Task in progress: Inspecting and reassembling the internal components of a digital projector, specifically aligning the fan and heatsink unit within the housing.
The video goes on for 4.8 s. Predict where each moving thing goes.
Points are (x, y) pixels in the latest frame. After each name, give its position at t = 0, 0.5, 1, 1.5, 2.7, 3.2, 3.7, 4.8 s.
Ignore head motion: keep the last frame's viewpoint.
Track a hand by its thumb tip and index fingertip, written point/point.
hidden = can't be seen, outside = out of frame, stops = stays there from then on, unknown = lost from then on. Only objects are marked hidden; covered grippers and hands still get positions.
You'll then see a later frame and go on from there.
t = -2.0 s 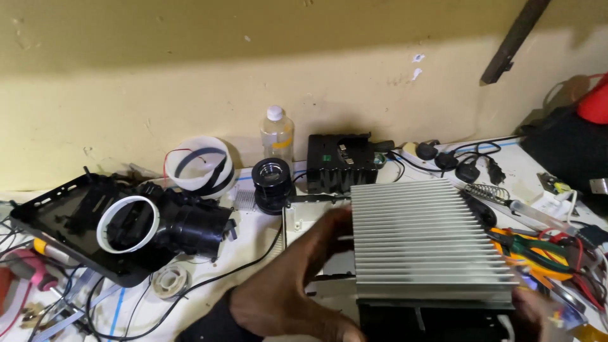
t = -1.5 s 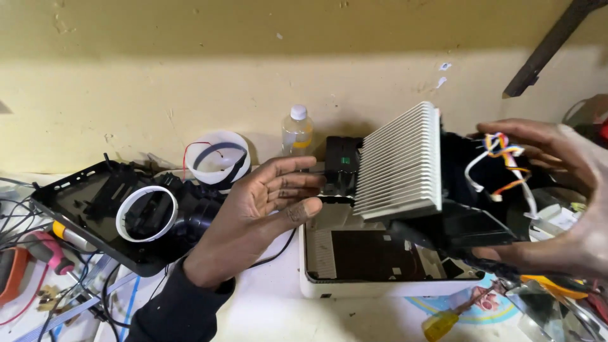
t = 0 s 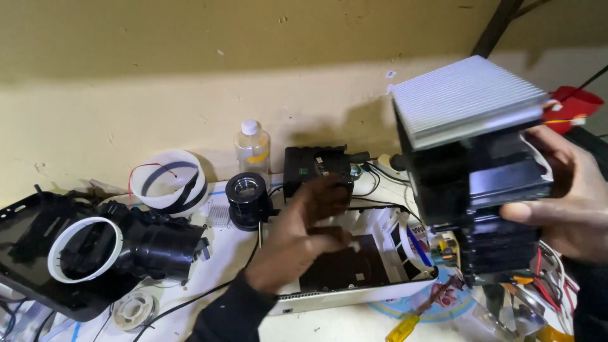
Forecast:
black projector optical assembly with silver heatsink: (480, 171) (370, 221) (380, 233) (381, 230) (357, 206) (346, 196) (345, 213) (365, 255)
small white wire connector: hidden hidden hidden hidden hidden (367, 256) (371, 261) (371, 274)
left hand: (354, 239)/(346, 185) (379, 291)/(342, 121) (373, 280)/(371, 156) (379, 292)/(365, 151) (354, 235)/(328, 151) (335, 198)/(324, 177) (350, 209)/(322, 189) (380, 270)/(341, 241)
right hand: (513, 208)/(496, 136) (390, 272)/(360, 158) (380, 276)/(349, 200) (382, 279)/(352, 197) (460, 237)/(450, 255) (376, 266)/(371, 257) (368, 268)/(370, 270) (373, 284)/(378, 279)

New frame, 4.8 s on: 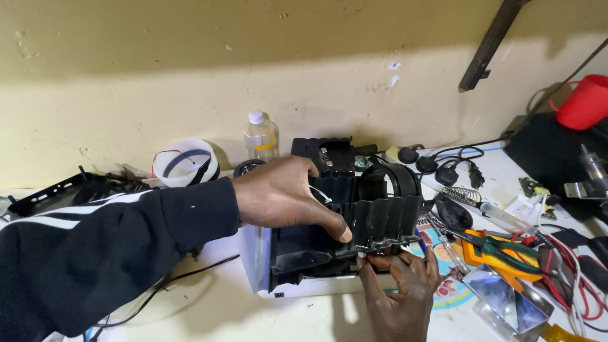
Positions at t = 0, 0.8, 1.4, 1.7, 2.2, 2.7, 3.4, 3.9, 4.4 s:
black projector optical assembly with silver heatsink: (337, 223) (335, 243) (333, 248) (332, 238) (318, 206) (326, 226) (336, 238) (340, 245) (343, 247)
small white wire connector: (362, 255) (371, 261) (360, 252) (355, 249) (346, 242) (357, 251) (375, 266) hidden hidden
left hand: (349, 236)/(316, 210) (360, 250)/(323, 238) (356, 256)/(318, 243) (348, 246)/(313, 219) (316, 210)/(293, 167) (332, 230)/(308, 188) (353, 240)/(307, 217) (356, 248)/(312, 210) (356, 252)/(326, 217)
right hand: (363, 264)/(369, 260) (367, 267)/(374, 273) (366, 273)/(373, 270) (369, 270)/(373, 264) (350, 253)/(361, 246) (360, 267)/(375, 255) (369, 271)/(386, 270) (372, 274)/(386, 269) (373, 278)/(385, 270)

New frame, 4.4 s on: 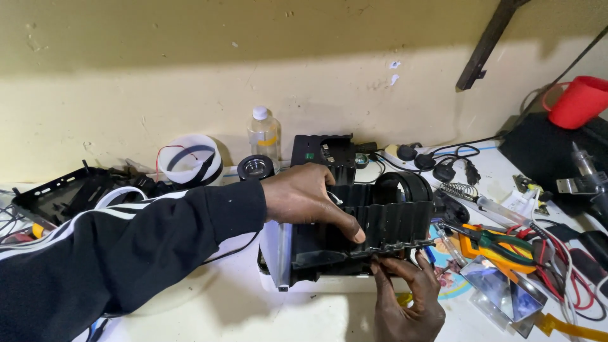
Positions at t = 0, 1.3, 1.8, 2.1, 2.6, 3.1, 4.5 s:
left hand: (363, 236)/(332, 206) (362, 232)/(338, 198) (364, 233)/(326, 198) (362, 232)/(337, 198) (361, 233)/(351, 192) (362, 234)/(346, 178) (371, 242)/(337, 208)
right hand: (375, 267)/(387, 259) (384, 258)/(392, 254) (389, 256)/(398, 256) (390, 252)/(400, 257) (390, 253)/(396, 256) (388, 254)/(394, 258) (396, 243)/(418, 219)

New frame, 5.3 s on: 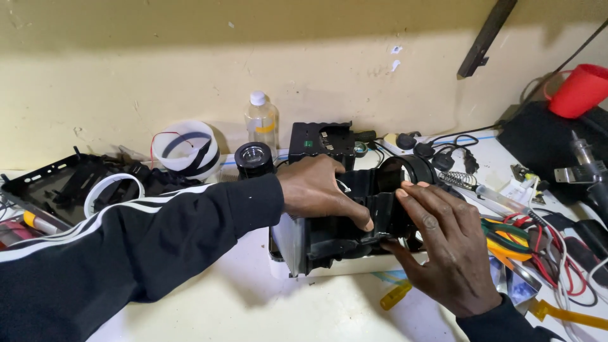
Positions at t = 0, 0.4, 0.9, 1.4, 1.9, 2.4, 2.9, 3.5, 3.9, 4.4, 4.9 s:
black projector optical assembly with silver heatsink: (359, 217) (354, 220) (350, 225) (369, 203) (366, 202) (363, 205) (358, 207) (360, 206) (357, 205) (341, 206) (342, 209)
white projector housing: (344, 261) (344, 261) (344, 261) (344, 261) (352, 249) stops
left hand: (371, 227)/(343, 193) (366, 226)/(331, 202) (363, 239)/(333, 197) (356, 240)/(357, 150) (356, 236)/(356, 153) (347, 240)/(354, 157) (342, 243)/(350, 160) (339, 241)/(353, 158) (336, 242)/(354, 141) (326, 248)/(327, 115) (270, 271)/(247, 166)
right hand: (385, 235)/(398, 193) (385, 241)/(388, 180) (388, 252)/(399, 196) (444, 260)/(458, 239) (417, 258)/(433, 231) (417, 259)/(434, 236) (417, 261)/(435, 240) (419, 266)/(437, 246) (401, 229)/(429, 171) (342, 255)/(312, 155) (345, 247)/(314, 166)

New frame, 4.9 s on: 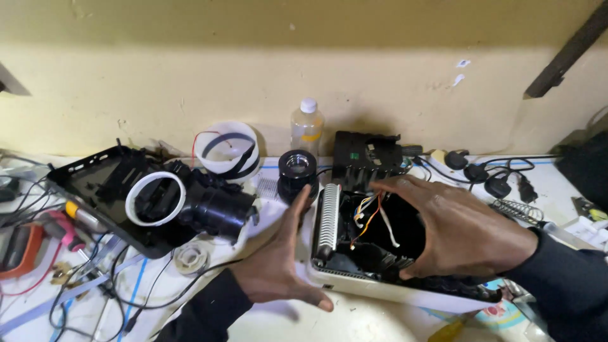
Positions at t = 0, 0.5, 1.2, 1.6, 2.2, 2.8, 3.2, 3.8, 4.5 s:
black projector optical assembly with silver heatsink: (404, 236) (407, 236) (411, 236) (408, 235) (409, 238) (412, 242) (422, 248) (428, 248) (430, 258)
white projector housing: (399, 276) (402, 276) (406, 273) (405, 271) (408, 269) (406, 268) (414, 271) (415, 279) (416, 284)
left hand: (334, 304)/(304, 179) (345, 291)/(325, 184) (350, 286)/(322, 187) (349, 286)/(320, 187) (354, 288)/(319, 191) (355, 294)/(322, 188) (355, 295)/(325, 187) (339, 256)/(337, 210) (337, 262)/(335, 211)
right hand: (405, 278)/(374, 185) (409, 276)/(385, 181) (410, 275)/(383, 180) (410, 276)/(378, 184) (413, 279)/(378, 185) (406, 287)/(383, 194) (408, 295)/(392, 196) (429, 299)/(406, 194) (428, 317)/(414, 204)

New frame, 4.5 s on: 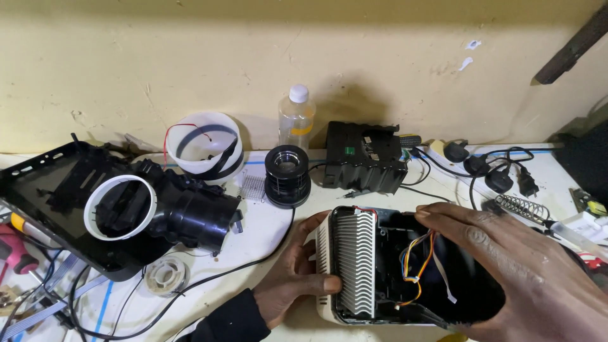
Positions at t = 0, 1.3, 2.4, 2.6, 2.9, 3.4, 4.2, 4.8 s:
black projector optical assembly with silver heatsink: (439, 271) (437, 288) (436, 281) (438, 280) (437, 279) (434, 280) (444, 275) (445, 287)
left hand: (335, 280)/(328, 214) (334, 314)/(335, 220) (337, 308)/(340, 218) (338, 303)/(341, 217) (342, 301)/(340, 217) (338, 305)/(341, 217) (344, 300)/(339, 220) (341, 313)/(343, 221)
right hand: (434, 334)/(421, 210) (438, 340)/(418, 248) outside/(402, 231) outside/(405, 228) outside/(402, 226) outside/(393, 242) outside/(413, 238) outside/(414, 241)

